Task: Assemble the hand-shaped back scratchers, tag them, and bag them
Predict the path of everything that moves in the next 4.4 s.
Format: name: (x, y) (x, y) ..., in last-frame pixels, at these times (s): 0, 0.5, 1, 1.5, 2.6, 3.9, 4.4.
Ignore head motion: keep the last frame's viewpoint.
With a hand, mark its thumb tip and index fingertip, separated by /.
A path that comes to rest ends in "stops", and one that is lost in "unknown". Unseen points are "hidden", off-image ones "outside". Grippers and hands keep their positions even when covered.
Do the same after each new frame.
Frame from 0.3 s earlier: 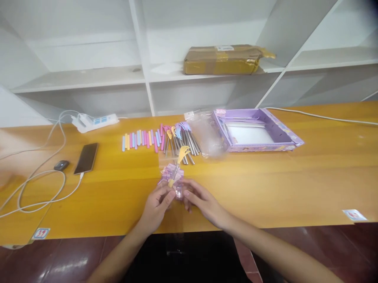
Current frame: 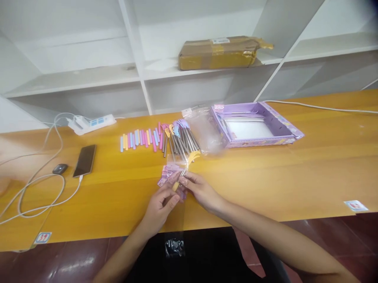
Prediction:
yellow hand-shaped back scratcher: (184, 171) (203, 168) (192, 149) (202, 148) (180, 170) (164, 163) (162, 164)
clear plastic bag: (175, 211) (161, 190) (159, 202) (150, 158) (133, 155) (123, 156) (132, 155)
left hand: (179, 195)/(181, 203) (165, 186)/(165, 198) (170, 189)/(167, 196) (163, 171)/(159, 174) (145, 155)/(143, 156) (143, 155)/(142, 157) (155, 162)/(155, 164)
right hand: (179, 176)/(176, 181) (204, 171)/(200, 181) (180, 165)/(183, 158) (199, 144)/(191, 151) (182, 173)/(178, 171) (182, 171)/(183, 173) (182, 171)/(182, 174)

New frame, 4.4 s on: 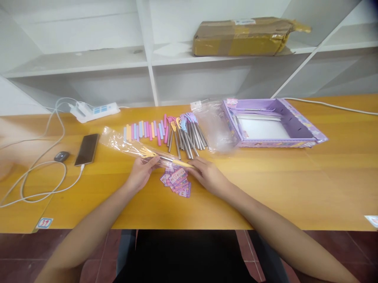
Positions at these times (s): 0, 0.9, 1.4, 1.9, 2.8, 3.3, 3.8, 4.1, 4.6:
yellow hand-shaped back scratcher: (166, 159) (156, 156) (157, 159) (155, 157) (163, 163) (160, 160) (159, 160) (161, 160) (164, 164)
clear plastic bag: (135, 147) (145, 152) (154, 155) (155, 157) (162, 162) (160, 160) (159, 160) (161, 160) (163, 161)
left hand: (160, 156)/(159, 158) (154, 151)/(152, 153) (170, 166)/(168, 167) (168, 163)/(165, 165) (173, 171)/(174, 172) (180, 183)/(179, 171) (181, 184)/(179, 174) (184, 187)/(184, 174) (181, 189)/(181, 182)
right hand: (187, 168)/(187, 170) (187, 172)/(184, 171) (183, 178)/(186, 173) (186, 174)/(187, 174) (189, 187)/(188, 188) (186, 177)/(188, 179) (184, 178)/(188, 174) (179, 186)/(186, 190) (181, 182)/(181, 194)

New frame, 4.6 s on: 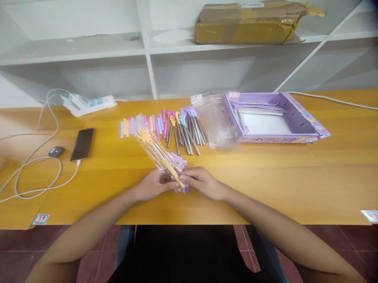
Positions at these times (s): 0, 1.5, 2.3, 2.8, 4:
yellow hand-shaped back scratcher: (163, 160) (180, 212) (178, 210) (179, 211) (186, 209)
clear plastic bag: (161, 156) (181, 212) (178, 210) (179, 211) (186, 208)
left hand: (180, 185)/(180, 178) (172, 172)/(172, 162) (163, 158)/(161, 157) (163, 158)/(165, 160) (163, 174)/(178, 155)
right hand: (180, 179)/(180, 190) (177, 206)/(184, 209) (183, 171)/(185, 169) (184, 176)/(185, 177) (197, 154)/(189, 154)

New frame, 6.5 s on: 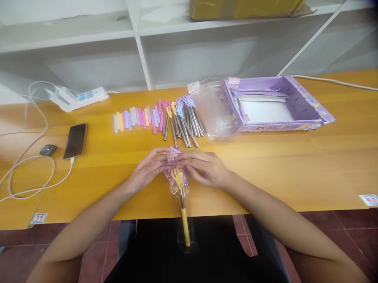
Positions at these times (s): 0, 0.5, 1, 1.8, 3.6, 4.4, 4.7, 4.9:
yellow hand-shaped back scratcher: (182, 205) (181, 208) (180, 209) (179, 207) (233, 102) (234, 105) stops
clear plastic bag: (182, 204) (181, 207) (180, 207) (179, 206) (233, 100) stops
pink paper tag: (173, 159) (173, 164) (173, 164) (168, 163) (229, 81) stops
left hand: (160, 161)/(170, 151) (169, 163)/(169, 156) (169, 165)/(169, 158) (164, 163)/(164, 157) (163, 159)/(172, 159) (122, 135)/(125, 132) (110, 121)/(107, 119) (115, 121)/(113, 121)
right hand: (189, 168)/(177, 166) (186, 176)/(175, 176) (194, 173)/(182, 176) (172, 214)/(183, 204) (232, 98)/(234, 101) (192, 118)/(197, 120) (191, 117)/(196, 117) (191, 116)/(195, 117)

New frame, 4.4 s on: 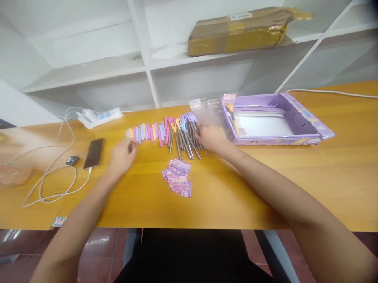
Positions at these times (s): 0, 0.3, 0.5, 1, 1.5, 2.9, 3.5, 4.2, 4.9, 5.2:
light blue handle sleeve: (128, 134) (128, 134) (127, 136) (127, 135) (122, 134) (179, 184) (179, 184) (179, 182) (183, 190) (185, 192)
blue hand-shaped back scratcher: hidden hidden hidden (190, 140) (190, 139) (222, 178) (223, 180) (217, 176) (217, 186) (210, 191)
left hand: (133, 147)/(136, 145) (124, 135)/(122, 133) (128, 135)/(126, 135) (127, 137)/(125, 135) (124, 137)/(124, 140) (172, 188)/(183, 178) (168, 188)/(183, 178) (170, 186)/(179, 179) (174, 191)/(184, 186) (177, 194)/(187, 189)
right hand: (196, 131)/(201, 133) (195, 131)/(200, 130) (195, 130)/(199, 130) (187, 131)/(193, 131) (187, 137)/(191, 136) (235, 169)/(225, 176) (233, 173)/(220, 179) (252, 159)/(244, 158) (243, 166)/(238, 181) (232, 173)/(226, 187)

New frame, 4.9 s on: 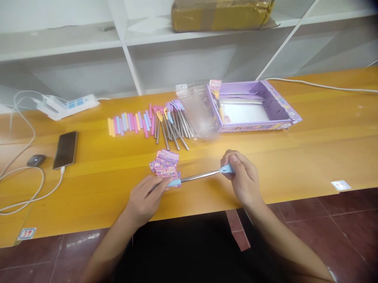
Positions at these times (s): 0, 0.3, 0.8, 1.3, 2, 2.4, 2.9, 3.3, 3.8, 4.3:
light blue handle sleeve: (172, 183) (175, 186) (176, 189) (156, 179) (129, 181) (104, 187) (105, 188) (101, 189) (156, 178) (165, 184)
blue hand-shaped back scratcher: (206, 175) (199, 180) (194, 185) (175, 175) (186, 170) (201, 169) (201, 170) (201, 168) (187, 172) (181, 183)
left hand: (163, 185)/(173, 178) (166, 188)/(176, 182) (163, 190)/(176, 185) (152, 182)/(157, 177) (122, 185)/(128, 179) (103, 189)/(107, 183) (99, 189)/(105, 185) (97, 189)/(107, 185) (150, 181)/(161, 175) (159, 184)/(166, 181)
right hand: (229, 154)/(225, 168) (219, 161)/(214, 175) (212, 167)/(206, 180) (191, 176)/(185, 166) (245, 164)/(234, 162) (286, 153)/(285, 155) (292, 155)/(288, 153) (293, 151)/(287, 153) (218, 171)/(206, 170) (194, 184)/(187, 181)

